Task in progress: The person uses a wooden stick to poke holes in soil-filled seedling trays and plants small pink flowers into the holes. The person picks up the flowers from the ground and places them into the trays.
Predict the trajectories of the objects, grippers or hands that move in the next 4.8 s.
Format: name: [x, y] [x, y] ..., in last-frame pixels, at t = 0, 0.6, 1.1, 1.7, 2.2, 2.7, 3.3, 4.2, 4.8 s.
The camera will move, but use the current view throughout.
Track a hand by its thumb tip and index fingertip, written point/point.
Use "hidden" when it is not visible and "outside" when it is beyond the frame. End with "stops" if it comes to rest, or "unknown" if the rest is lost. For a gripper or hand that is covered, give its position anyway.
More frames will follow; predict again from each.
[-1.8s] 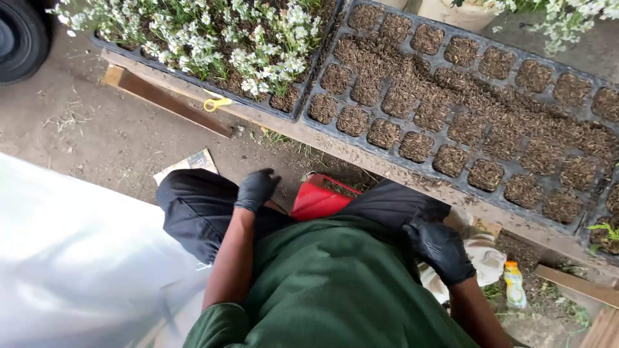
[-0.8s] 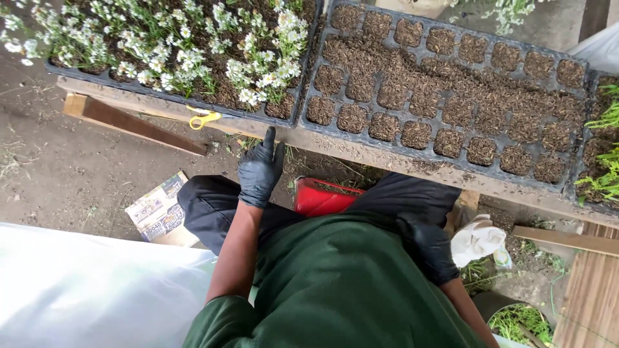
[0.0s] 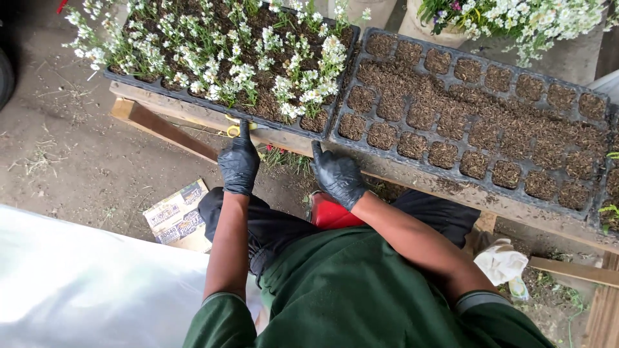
thin wooden stick: hidden hidden hidden hidden [345, 171] [432, 164] [504, 84] [439, 24] [455, 46]
left hand: [247, 142]/[245, 118] [245, 130]/[243, 128] [246, 130]/[241, 114] [245, 127]/[242, 115] [318, 176]/[318, 153] [394, 158]/[387, 150] [387, 80]/[388, 59] [416, 87]/[404, 63] [411, 55]/[417, 59]
right hand: [317, 164]/[317, 142] [320, 161]/[328, 141] [319, 155]/[328, 147] [332, 151]/[335, 153] [368, 190]/[374, 195] [437, 170]/[442, 158] [508, 81]/[497, 77] [435, 15]/[437, 20] [449, 38]/[456, 38]

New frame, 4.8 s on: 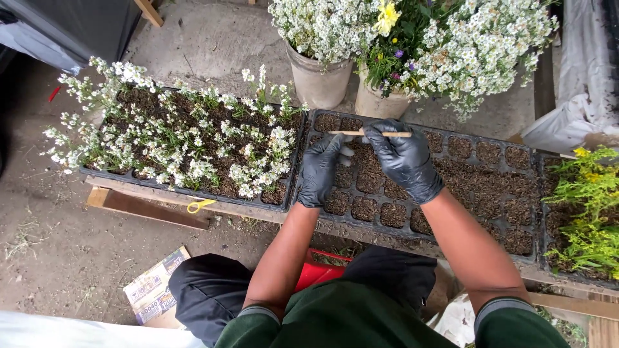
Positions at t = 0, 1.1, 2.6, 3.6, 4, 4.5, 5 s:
thin wooden stick: [369, 133] [341, 106] [329, 101] [375, 223] [283, 268] [266, 238] [271, 230]
left hand: [344, 136]/[351, 138] [356, 157]/[340, 139] [355, 160]/[340, 139] [349, 267]/[357, 257] [250, 261]/[242, 261] [206, 242]/[204, 244] [179, 247]/[174, 252]
right hand: [363, 128]/[369, 127] [337, 102]/[339, 106] [320, 99]/[325, 106] [378, 209]/[383, 212] [282, 276]/[285, 269] [261, 252]/[269, 254] [267, 238]/[276, 234]

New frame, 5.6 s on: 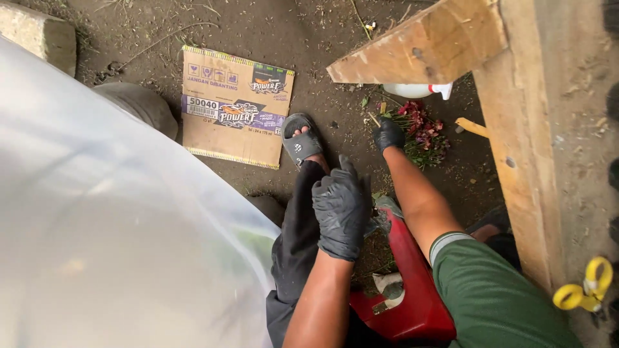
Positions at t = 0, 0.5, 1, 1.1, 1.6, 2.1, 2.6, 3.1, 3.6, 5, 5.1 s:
thin wooden stick: [375, 121] [369, 123] [394, 150] [399, 159] [416, 188] [411, 189] [384, 143] [383, 114] [372, 152] outside outside
dark pink flower with green stem: hidden hidden [390, 121] [390, 126] [389, 129] [386, 128] [370, 138] stops
left hand: [371, 174]/[347, 170] [373, 172]/[356, 179] [372, 182]/[351, 172] [371, 182]/[349, 177] [372, 182]/[356, 179] [363, 178]/[344, 174] [362, 183]/[340, 164] [360, 163]/[344, 178] [359, 167]/[349, 156] outside outside
right hand: [374, 126]/[379, 118] [368, 126]/[374, 120] [384, 153]/[389, 150] [384, 160]/[393, 155] [403, 186]/[420, 180] [396, 190]/[412, 180] [375, 144]/[383, 146] [379, 116]/[387, 114] [375, 157]/[377, 145] outside outside

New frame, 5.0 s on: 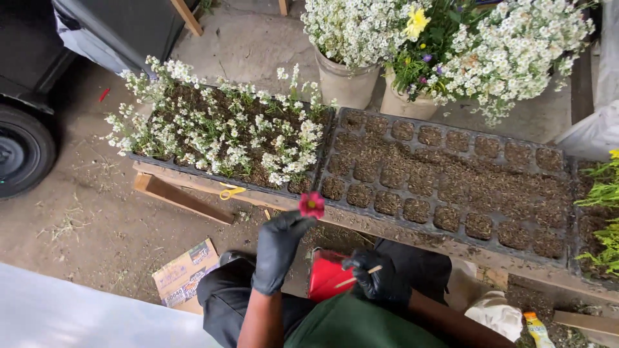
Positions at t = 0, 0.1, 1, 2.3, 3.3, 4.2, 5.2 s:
thin wooden stick: [359, 276] [375, 275] [386, 259] [427, 167] [392, 129] [391, 133] [378, 126]
pink flower with yellow center: [311, 206] [336, 173] [355, 107] stops
left hand: [315, 220]/[316, 211] [336, 180]/[339, 192] [357, 116]/[354, 109] [350, 121]/[350, 117] [351, 130]/[349, 125] [349, 142]/[350, 137] [348, 142]/[349, 139]
right hand: [357, 271]/[343, 266] [370, 269]/[362, 268] [418, 274]/[409, 266] [454, 186]/[446, 170] [417, 140]/[408, 132] [413, 128]/[408, 126] [400, 121]/[396, 122]

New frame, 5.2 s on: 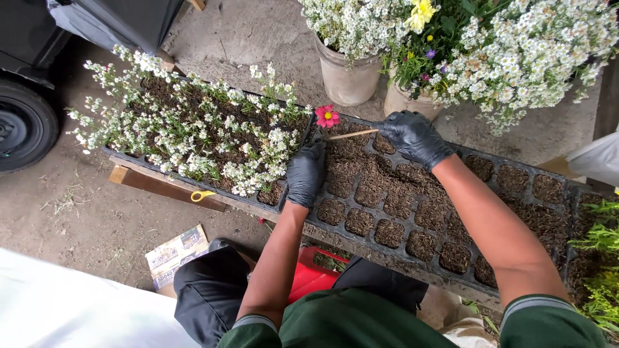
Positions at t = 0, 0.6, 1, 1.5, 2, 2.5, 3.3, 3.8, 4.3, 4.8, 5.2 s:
thin wooden stick: [360, 133] [366, 132] [375, 128] [369, 139] [358, 143] [362, 138] [362, 138] [365, 135] [355, 138] [363, 135] [367, 136]
left hand: [325, 150]/[327, 146] [326, 145]/[328, 137] [331, 141]/[323, 128] [334, 150]/[330, 133] [335, 153]/[331, 140] [338, 144]/[330, 123] [337, 145]/[332, 126] [337, 147]/[332, 126] [336, 148]/[339, 125] [335, 154]/[340, 131] [335, 152]/[341, 125]
right hand: [384, 130]/[380, 130] [392, 131]/[384, 127] [402, 142]/[392, 132] [397, 159]/[382, 142] [391, 155]/[376, 145] [383, 158]/[371, 142] [389, 161]/[376, 141] [387, 157]/[375, 142] [380, 162]/[365, 144] [385, 161]/[371, 144] [388, 161]/[376, 143]

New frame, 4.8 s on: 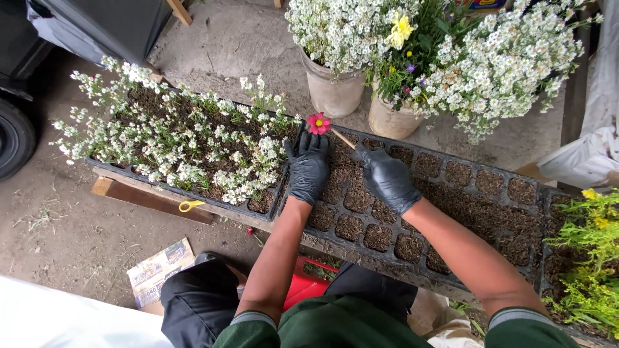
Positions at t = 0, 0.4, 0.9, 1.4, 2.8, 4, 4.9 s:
thin wooden stick: [349, 143] [354, 143] [348, 144] [344, 141] [343, 140] [339, 155] [348, 143]
left hand: [323, 162]/[327, 139] [324, 159]/[329, 133] [327, 152]/[326, 134] [325, 158]/[326, 137] [325, 159]/[326, 135] [323, 179]/[324, 155] [334, 155]/[327, 134]
right hand: [371, 167]/[358, 151] [374, 167]/[362, 150] [374, 166]/[359, 149] [363, 153]/[349, 142] [365, 158]/[351, 145] [371, 174]/[353, 157] [371, 161]/[356, 145]

